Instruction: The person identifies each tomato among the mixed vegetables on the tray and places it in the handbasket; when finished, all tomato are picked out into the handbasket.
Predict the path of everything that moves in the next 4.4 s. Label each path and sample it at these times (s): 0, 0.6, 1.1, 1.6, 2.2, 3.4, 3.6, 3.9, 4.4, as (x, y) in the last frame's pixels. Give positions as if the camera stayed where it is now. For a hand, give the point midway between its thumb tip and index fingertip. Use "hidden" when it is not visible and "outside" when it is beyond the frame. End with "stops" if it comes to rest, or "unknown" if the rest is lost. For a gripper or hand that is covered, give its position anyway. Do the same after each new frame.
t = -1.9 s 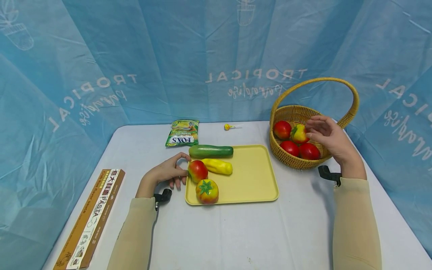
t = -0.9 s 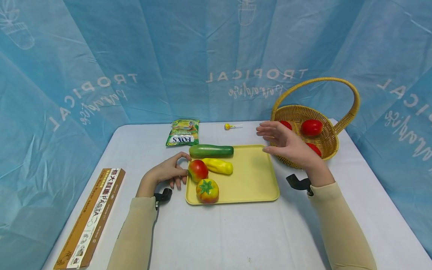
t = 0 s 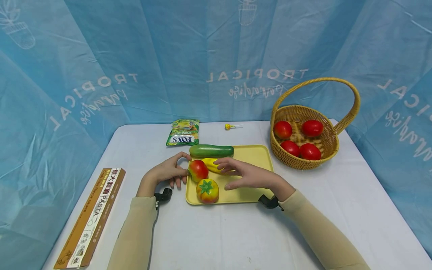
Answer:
red and yellow tomato with green stem: (208, 191) (208, 191) (208, 191) (208, 191) (207, 192) (211, 185) (219, 176) (236, 158) (261, 139)
right hand: (216, 174) (206, 184) (204, 188) (203, 189) (201, 189) (207, 184) (215, 174) (232, 156) (258, 137)

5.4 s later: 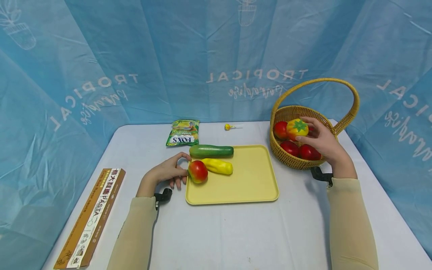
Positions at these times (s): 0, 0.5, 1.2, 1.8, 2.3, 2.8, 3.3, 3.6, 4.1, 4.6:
red and yellow tomato with green stem: (297, 130) (300, 133) (303, 136) stops
right hand: (292, 127) (295, 130) (301, 126) (288, 120) (246, 134) (215, 147) (198, 158) (193, 164) (189, 167) (190, 169)

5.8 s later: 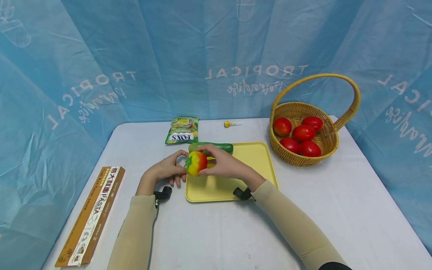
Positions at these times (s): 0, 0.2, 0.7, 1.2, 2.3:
red and yellow tomato with green stem: (196, 164) (200, 158) (224, 151) (260, 136) (296, 131)
right hand: (193, 161) (198, 156) (223, 149) (259, 136) (293, 129)

